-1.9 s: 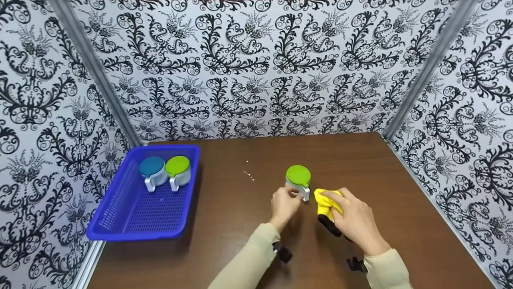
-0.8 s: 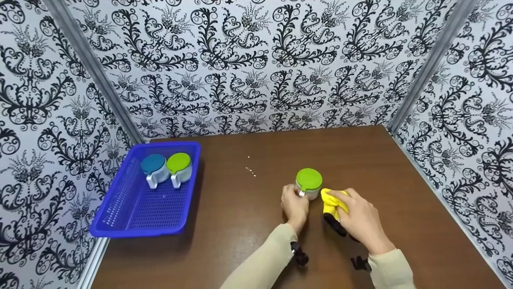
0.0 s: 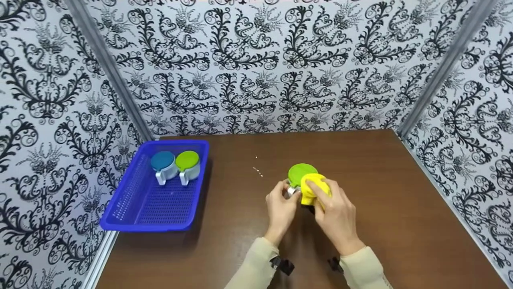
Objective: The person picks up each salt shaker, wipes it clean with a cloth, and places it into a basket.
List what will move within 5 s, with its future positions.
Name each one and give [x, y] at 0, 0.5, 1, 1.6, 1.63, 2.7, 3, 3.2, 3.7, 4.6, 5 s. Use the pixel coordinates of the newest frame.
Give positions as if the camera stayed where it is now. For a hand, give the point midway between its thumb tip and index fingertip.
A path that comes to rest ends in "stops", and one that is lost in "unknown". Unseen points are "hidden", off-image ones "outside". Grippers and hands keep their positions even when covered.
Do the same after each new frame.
salt shaker with green lid: [301, 178] [285, 174] [276, 176] [273, 187] [273, 187] [268, 186] [268, 185] [269, 186] [270, 189] [274, 194] [274, 195]
yellow and black cloth: [313, 190] [300, 198] [292, 203] [293, 193] [293, 194] [290, 201] [291, 201] [291, 201] [290, 203] [295, 201] [297, 209]
left hand: [298, 193] [280, 190] [270, 192] [269, 201] [269, 201] [262, 199] [264, 201] [264, 202] [265, 204] [266, 208] [264, 210]
right hand: [313, 192] [302, 204] [293, 208] [296, 194] [295, 194] [293, 200] [294, 201] [295, 201] [294, 199] [298, 195] [299, 203]

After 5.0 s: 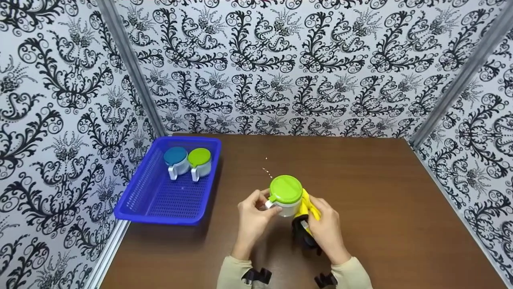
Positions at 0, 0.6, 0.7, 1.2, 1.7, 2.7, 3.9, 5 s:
salt shaker with green lid: [285, 195] [284, 194] [284, 194] [286, 198] [290, 204] [293, 204] [290, 210] [297, 221]
yellow and black cloth: [306, 211] [306, 210] [306, 210] [309, 211] [313, 207] [315, 219] [313, 210] [317, 238]
left hand: [275, 210] [278, 206] [276, 207] [277, 211] [279, 215] [282, 212] [276, 221] [279, 225]
right hand: [309, 205] [308, 205] [308, 205] [311, 203] [316, 201] [315, 210] [314, 206] [313, 225]

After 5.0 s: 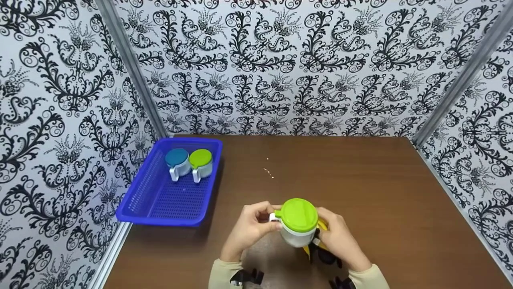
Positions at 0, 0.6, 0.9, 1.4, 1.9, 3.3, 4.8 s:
salt shaker with green lid: [298, 222] [295, 212] [292, 207] [292, 216] [300, 239] [291, 205] [284, 199]
yellow and black cloth: [319, 238] [321, 222] [318, 215] [320, 210] [314, 217] [311, 230] [297, 207]
left hand: [280, 226] [278, 220] [277, 215] [276, 223] [281, 238] [278, 211] [279, 211]
right hand: [315, 225] [318, 211] [317, 208] [321, 205] [310, 218] [309, 215] [300, 210]

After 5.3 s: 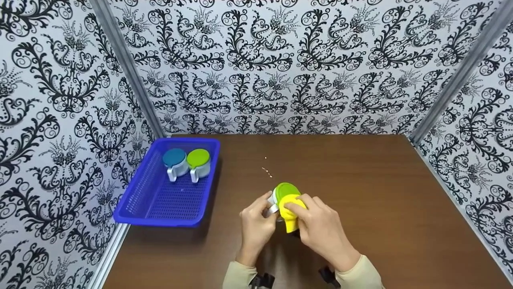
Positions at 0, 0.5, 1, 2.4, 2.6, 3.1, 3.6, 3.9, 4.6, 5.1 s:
salt shaker with green lid: [284, 199] [285, 203] [289, 205] [287, 209] [290, 208] [292, 208] [292, 209] [291, 209] stops
yellow and black cloth: [292, 211] [305, 204] [312, 199] [299, 204] [306, 200] [311, 197] [310, 196] [303, 196] [293, 203] [299, 202]
left hand: [275, 212] [278, 215] [280, 216] [282, 219] [281, 219] [282, 219] [282, 219] [284, 218] [284, 220] [284, 223]
right hand: [294, 213] [308, 205] [316, 200] [304, 206] [309, 203] [314, 200] [313, 199] [306, 201] [293, 210] [302, 204]

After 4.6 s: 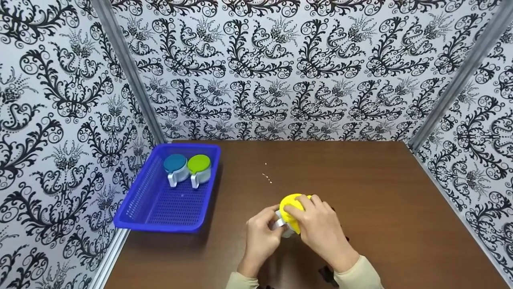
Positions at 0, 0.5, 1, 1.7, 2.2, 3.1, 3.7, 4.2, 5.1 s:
salt shaker with green lid: [287, 218] [291, 219] [287, 213] [274, 198] [254, 189] [191, 179] [182, 183] [180, 190] [178, 192]
yellow and black cloth: [293, 209] [299, 207] [305, 206] [303, 207] [317, 202] [339, 202] [350, 206] [350, 207] [365, 206]
left hand: [284, 226] [284, 228] [278, 223] [265, 208] [242, 200] [183, 189] [176, 191] [173, 198] [171, 206]
right hand: [293, 215] [302, 209] [309, 207] [307, 208] [320, 200] [341, 199] [352, 202] [353, 204] [368, 203]

